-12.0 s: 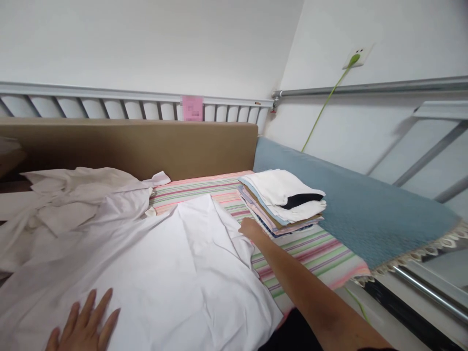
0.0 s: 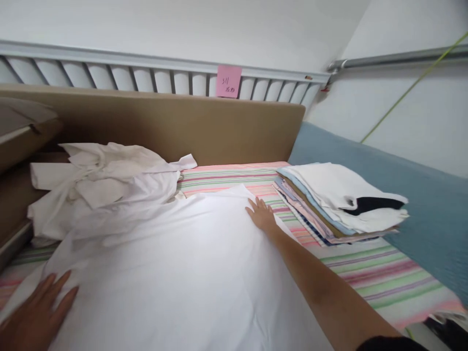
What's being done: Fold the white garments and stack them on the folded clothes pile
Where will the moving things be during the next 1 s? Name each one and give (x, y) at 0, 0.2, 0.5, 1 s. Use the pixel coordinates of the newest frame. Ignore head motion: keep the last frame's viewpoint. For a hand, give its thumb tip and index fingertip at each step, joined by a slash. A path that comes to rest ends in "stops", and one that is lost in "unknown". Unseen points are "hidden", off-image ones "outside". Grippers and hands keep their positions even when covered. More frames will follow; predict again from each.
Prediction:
right hand: (248, 207)/(251, 199) (247, 208)/(249, 201) (220, 305)/(210, 280) unknown

